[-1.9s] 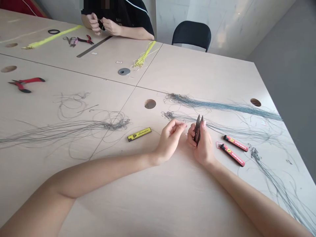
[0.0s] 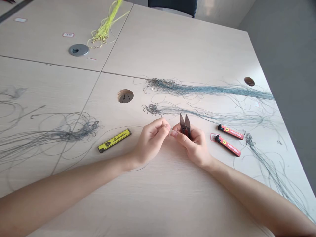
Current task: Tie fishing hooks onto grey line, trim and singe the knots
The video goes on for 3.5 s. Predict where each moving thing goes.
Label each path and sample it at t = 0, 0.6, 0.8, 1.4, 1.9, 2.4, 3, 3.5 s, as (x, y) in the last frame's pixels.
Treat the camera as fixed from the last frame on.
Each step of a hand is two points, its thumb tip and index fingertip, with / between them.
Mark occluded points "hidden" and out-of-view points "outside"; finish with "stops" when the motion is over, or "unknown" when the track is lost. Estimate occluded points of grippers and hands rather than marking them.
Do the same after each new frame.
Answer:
black thread snips: (186, 126) (188, 124) (188, 127) (173, 129) (173, 127) (173, 129) stops
single grey line with hook: (170, 131) (172, 131) (168, 125) stops
left hand: (169, 125)/(163, 137) (170, 131)/(159, 142) (164, 125)/(157, 136) stops
right hand: (172, 131)/(174, 138) (175, 128)/(176, 135) (190, 118)/(174, 131) (174, 126)/(172, 139) (174, 126)/(172, 138) (175, 126)/(169, 136) stops

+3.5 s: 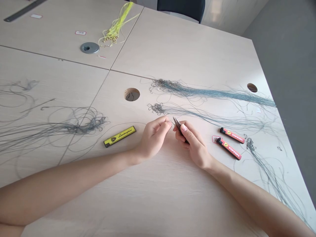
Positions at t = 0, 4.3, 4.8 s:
black thread snips: (179, 128) (109, 133) (82, 120)
single grey line with hook: (172, 123) (88, 124) (57, 127)
left hand: (170, 122)/(163, 134) (77, 127)/(86, 128) (51, 125)/(58, 126)
right hand: (181, 125)/(174, 133) (100, 148)/(95, 148) (66, 138)/(81, 140)

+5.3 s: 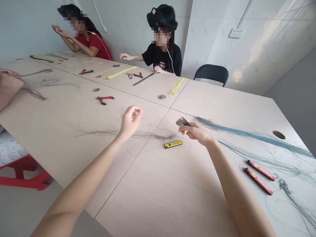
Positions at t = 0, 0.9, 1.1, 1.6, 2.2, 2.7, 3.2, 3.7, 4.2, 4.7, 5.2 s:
black thread snips: (184, 122) (185, 128) (185, 128) (183, 130) (186, 127) (183, 129) (186, 126) (186, 126) (184, 127) (181, 129) (185, 126)
bundle of grey hooked lines: (136, 134) (136, 134) (136, 134) (136, 134) (134, 133) (134, 133) (133, 133) (133, 133) (132, 134) (132, 133) (129, 134)
left hand: (142, 112)/(140, 113) (159, 136)/(159, 139) (160, 139)/(161, 142) (160, 139)/(162, 142) (158, 140)/(156, 142) (158, 140)/(156, 142) (152, 137)/(151, 139) (152, 136)/(150, 138) (152, 137)/(150, 139) (151, 137)/(150, 138) (148, 136)/(147, 137)
right hand: (179, 129)/(183, 133) (185, 136)/(185, 138) (182, 135)/(182, 137) (182, 136)/(182, 137) (184, 132)/(182, 134) (181, 136)/(182, 137) (182, 131)/(181, 132) (184, 134)/(183, 134) (180, 133)/(180, 133) (181, 133)/(181, 136) (185, 130)/(188, 133)

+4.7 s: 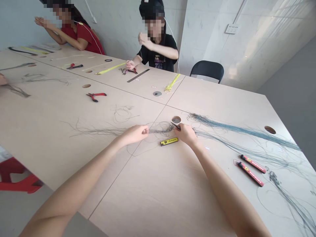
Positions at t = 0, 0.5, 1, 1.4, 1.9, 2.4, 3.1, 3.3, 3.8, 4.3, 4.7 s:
black thread snips: (176, 126) (181, 123) (178, 123) (174, 124) (174, 124) (179, 120) (178, 121) (179, 122) (181, 117) (231, 99) (264, 96)
bundle of grey hooked lines: (126, 132) (122, 132) (113, 131) (119, 132) stops
single grey line with hook: hidden hidden hidden hidden hidden (168, 126) (169, 124) (168, 120) (172, 124) (212, 104) (239, 101)
left hand: (146, 135)/(145, 136) (143, 134)/(142, 136) (136, 131)/(134, 132) (166, 130)/(167, 130) (168, 130)/(170, 131) (168, 128)/(165, 130) (169, 124)/(165, 127) (168, 121)/(165, 123) (164, 128)/(164, 127) (138, 108)/(138, 107) (103, 92)/(103, 89)
right hand: (177, 131)/(177, 133) (180, 127)/(184, 130) (177, 128)/(183, 129) (172, 130)/(178, 130) (172, 130)/(179, 131) (173, 123)/(180, 127) (172, 126)/(178, 129) (173, 125)/(176, 127) (176, 123)/(179, 126) (219, 105)/(228, 110) (245, 105)/(262, 112)

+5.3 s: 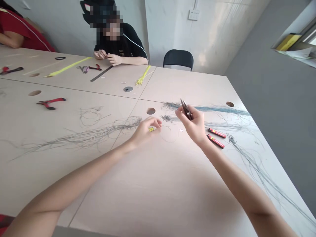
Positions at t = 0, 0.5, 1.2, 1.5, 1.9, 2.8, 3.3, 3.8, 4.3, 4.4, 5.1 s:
black thread snips: (187, 110) (219, 105) (178, 120) (178, 122) (176, 125) (176, 123) (176, 121) (173, 123) (171, 125) stops
single grey line with hook: (172, 115) (202, 114) (171, 125) (170, 126) (168, 127) (169, 127) (170, 127) (167, 125) stops
left hand: (161, 128)/(156, 130) (176, 138)/(171, 140) (168, 124)/(167, 128) (168, 126)/(167, 129) (166, 125)/(165, 130) (168, 127)/(168, 129) (170, 127)/(171, 133) (166, 123)/(166, 130) stops
right hand: (177, 111)/(179, 116) (206, 116)/(217, 120) (173, 123)/(174, 127) (171, 124)/(173, 129) (169, 128)/(170, 130) (170, 125)/(172, 130) (170, 123)/(172, 129) (176, 116)/(170, 127) (170, 120)/(170, 130) stops

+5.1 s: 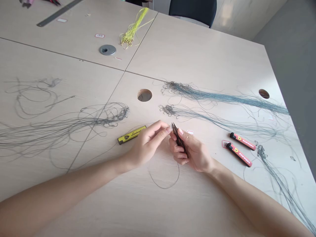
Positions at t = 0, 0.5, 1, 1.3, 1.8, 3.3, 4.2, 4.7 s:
black thread snips: (178, 138) (178, 137) (179, 138) (180, 138) (177, 137) (130, 145) stops
yellow lighter: (132, 135) (132, 135) (132, 135) (132, 135) (132, 135) (189, 114) (186, 128) (185, 127)
single grey line with hook: (171, 128) (171, 128) (171, 128) (172, 128) outside (164, 125) (180, 125) (180, 125)
left hand: (171, 128)/(172, 137) (171, 129)/(171, 137) (171, 129)/(171, 138) (171, 129)/(171, 139) (179, 220)/(167, 228) (163, 123)/(160, 132) (181, 126)/(181, 136) (180, 127)/(181, 136)
right hand: (176, 127)/(176, 140) (175, 129)/(176, 141) (176, 128)/(176, 142) (175, 128)/(177, 142) (167, 143)/(165, 140) (196, 100)/(183, 107) (185, 112)/(191, 134) (185, 112)/(190, 135)

